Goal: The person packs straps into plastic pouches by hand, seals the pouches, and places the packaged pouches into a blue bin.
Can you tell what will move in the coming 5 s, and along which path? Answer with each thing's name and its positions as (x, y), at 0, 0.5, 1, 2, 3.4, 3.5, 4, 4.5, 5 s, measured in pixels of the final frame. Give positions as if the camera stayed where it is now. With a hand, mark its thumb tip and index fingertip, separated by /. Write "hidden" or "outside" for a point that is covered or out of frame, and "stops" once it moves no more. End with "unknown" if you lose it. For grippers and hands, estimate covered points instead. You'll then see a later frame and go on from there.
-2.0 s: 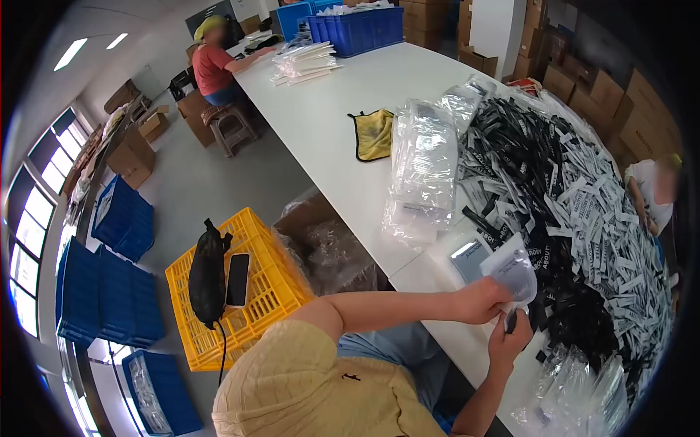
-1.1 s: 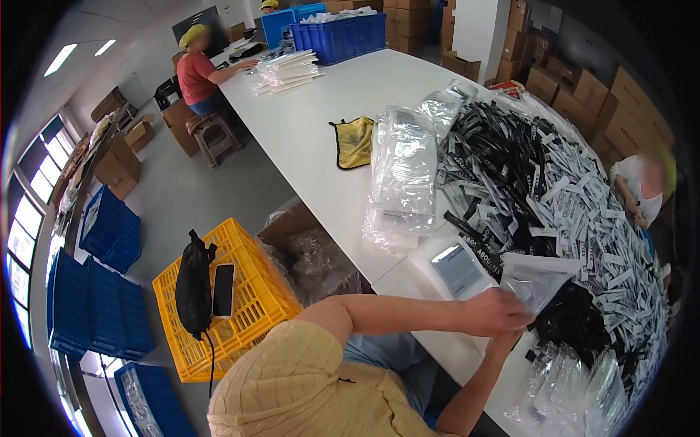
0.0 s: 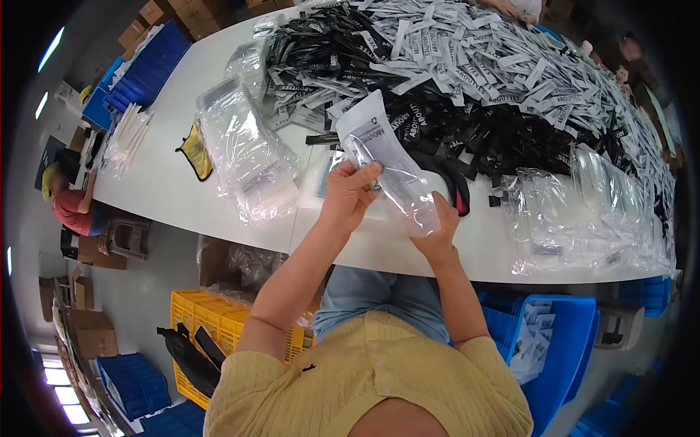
clear printed plastic pouch: (385, 162) (391, 167) (381, 181) (370, 238) hidden hidden hidden hidden hidden
black and white strap pair: (385, 175) (387, 172) (376, 177) (362, 243) hidden hidden hidden hidden hidden
clear printed plastic pouch: (334, 175) (334, 175) (334, 175) (334, 175) (334, 175) (334, 175) (334, 175) (380, 191) (366, 188)
black and white strap pair: hidden hidden hidden hidden hidden (464, 114) (453, 96) (495, 181) (463, 234)
left hand: (376, 165)/(376, 157) (395, 184)/(394, 167) (349, 160)/(337, 140) (386, 213)/(383, 213) (374, 226)/(410, 174) (377, 227)/(411, 174) (389, 226)/(406, 179) (365, 200)/(370, 186) (381, 207)/(395, 189)
right hand: (409, 204)/(416, 197) (412, 204)/(419, 195) (415, 221)/(412, 218) (405, 232)/(410, 232) (444, 133)/(444, 126) (452, 111)/(458, 109) (448, 109)/(460, 106) (473, 179)/(475, 179) (442, 227)/(448, 232)

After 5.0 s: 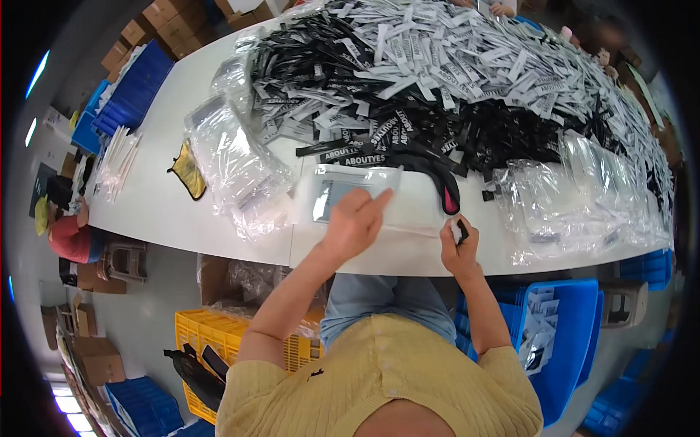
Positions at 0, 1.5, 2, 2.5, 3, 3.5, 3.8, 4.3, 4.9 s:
clear printed plastic pouch: (361, 194) (396, 165) (384, 125) (439, 160) (467, 177) (411, 230) (401, 231) (403, 240) (434, 253)
black and white strap pair: (459, 231) (407, 204) (406, 188) (392, 175) (397, 175) (363, 236) (366, 241) (375, 248) (411, 264)
left hand: (377, 212)/(389, 193) (388, 198)/(399, 175) (389, 188)/(412, 155) (390, 195)/(414, 164) (406, 205)/(436, 160) (381, 229)/(392, 220) (381, 239)/(393, 218) (400, 212)/(394, 218) (399, 231)/(388, 228)
right hand: (438, 226)/(445, 230) (395, 210)/(404, 199) (399, 192)/(406, 181) (405, 194)/(401, 187) (407, 205)/(405, 196) (404, 224)/(400, 226) (409, 219)/(404, 222) (405, 222)/(405, 222) (440, 240)/(442, 239)

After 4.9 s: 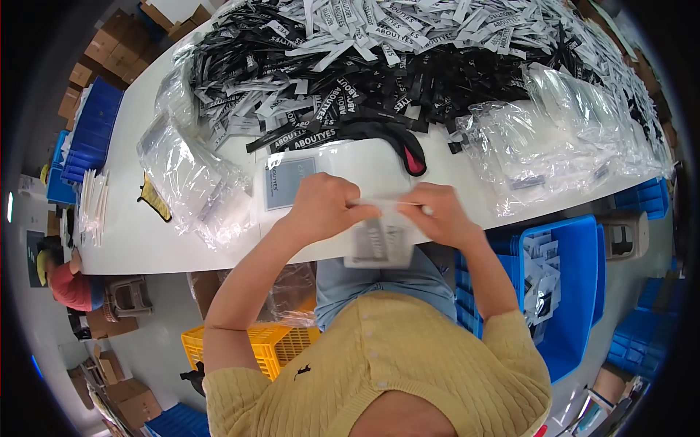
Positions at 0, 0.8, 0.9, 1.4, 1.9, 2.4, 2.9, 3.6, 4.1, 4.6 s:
clear printed plastic pouch: (334, 173) (334, 173) (334, 173) (334, 173) (331, 171) (338, 167) (348, 168) (350, 135) (304, 105) (302, 120)
black and white strap pair: hidden hidden hidden (382, 32) (425, 99) (433, 190) (403, 158) (341, 189) (377, 157) (353, 172)
left hand: (358, 207)/(345, 207) (348, 205)/(340, 169) (344, 208)/(339, 172) (335, 213)/(335, 174) (308, 184)/(311, 182) (310, 168)/(313, 165) (361, 199)/(385, 180) (339, 176)/(344, 166) (324, 159)/(357, 123) (339, 176)/(346, 125)
right hand: (404, 209)/(406, 207) (394, 129)/(391, 122) (373, 117)/(372, 112) (382, 38)/(388, 30) (430, 93)/(418, 94) (415, 187)/(427, 187) (388, 171)/(389, 185) (356, 200)/(363, 187) (368, 171)/(383, 153) (348, 186)/(344, 178)

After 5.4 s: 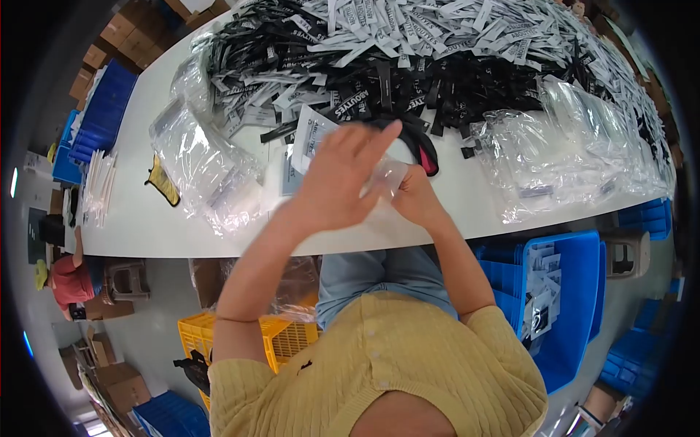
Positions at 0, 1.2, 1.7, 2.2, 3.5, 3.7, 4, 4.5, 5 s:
clear printed plastic pouch: (345, 156) (400, 234) (549, 274) hidden hidden hidden hidden hidden hidden
clear printed plastic pouch: (301, 173) (301, 173) (301, 173) (301, 173) (330, 168) (346, 165) (331, 157) (302, 108) (311, 118)
black and white strap pair: hidden hidden hidden hidden (409, 150) (372, 189) (372, 186) (391, 152) (367, 154)
left hand: (376, 170)/(401, 125) (369, 192)/(358, 190) (354, 195)/(354, 160) (345, 205)/(343, 168) (359, 198)/(373, 173) (367, 190)/(368, 172) (355, 185)/(368, 166) (336, 158)/(358, 125) (352, 158)/(365, 121)
right hand: (375, 180)/(371, 181) (437, 208)/(438, 202) (545, 218)/(545, 205) (386, 102)/(394, 102) (389, 165)/(390, 177) (368, 200)/(366, 175) (366, 192)/(366, 172) (375, 162)/(385, 150) (361, 164)/(356, 173)

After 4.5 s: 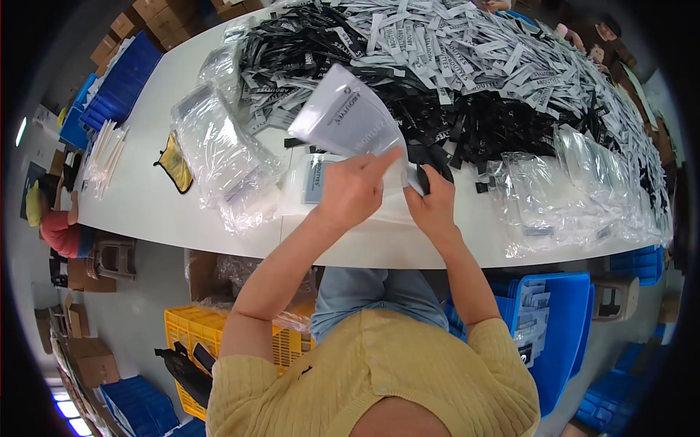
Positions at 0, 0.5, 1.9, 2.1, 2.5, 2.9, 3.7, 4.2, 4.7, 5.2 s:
clear printed plastic pouch: (352, 122) (356, 135) (373, 202) (364, 211) (368, 217) (384, 251) hidden hidden hidden hidden
black and white strap pair: (419, 178) (396, 176) (351, 209) (349, 218) (357, 225) (379, 251) hidden hidden hidden hidden
clear printed plastic pouch: (323, 180) (323, 180) (323, 180) (323, 180) (323, 180) (323, 180) (323, 180) (323, 180) (323, 180) (367, 184)
black and white strap pair: hidden hidden hidden hidden hidden hidden hidden (419, 85) (458, 102) (466, 190)
left hand: (368, 176)/(397, 148) (383, 179)/(404, 146) (372, 187)/(383, 173) (380, 185)/(370, 184) (379, 184)/(376, 189) (387, 218)/(372, 213) (373, 220)/(377, 189) (372, 222)/(373, 189) (372, 222)/(374, 188) (349, 182)/(355, 177)
right hand: (403, 186)/(414, 175) (390, 186)/(382, 193) (393, 200)/(388, 198) (402, 199)/(398, 201) (400, 206)/(400, 210) (414, 221)/(413, 219) (442, 187)/(439, 178) (410, 89)/(418, 81) (444, 97)/(449, 98) (451, 185)/(456, 190)

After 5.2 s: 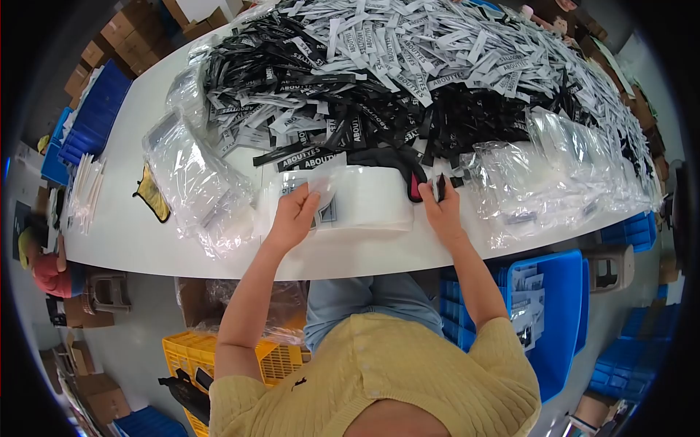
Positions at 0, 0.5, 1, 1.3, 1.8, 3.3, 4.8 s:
clear printed plastic pouch: (334, 197) (348, 200) (338, 169) (384, 167) (336, 129) (329, 212) (340, 252)
black and white strap pair: (440, 188) (414, 183) (382, 203) (382, 206) (374, 192) (313, 217) (338, 250)
left hand: (319, 195)/(324, 189) (365, 227)/(378, 207) (362, 205)/(372, 189) (351, 182)/(364, 165) (351, 180)/(365, 142) (331, 195)/(334, 182) (349, 219)/(348, 215)
right hand: (423, 184)/(430, 189) (395, 189)/(396, 199) (367, 208)/(372, 192) (368, 214)/(373, 199) (363, 197)/(372, 183) (371, 221)/(356, 211) (367, 222)/(367, 220)

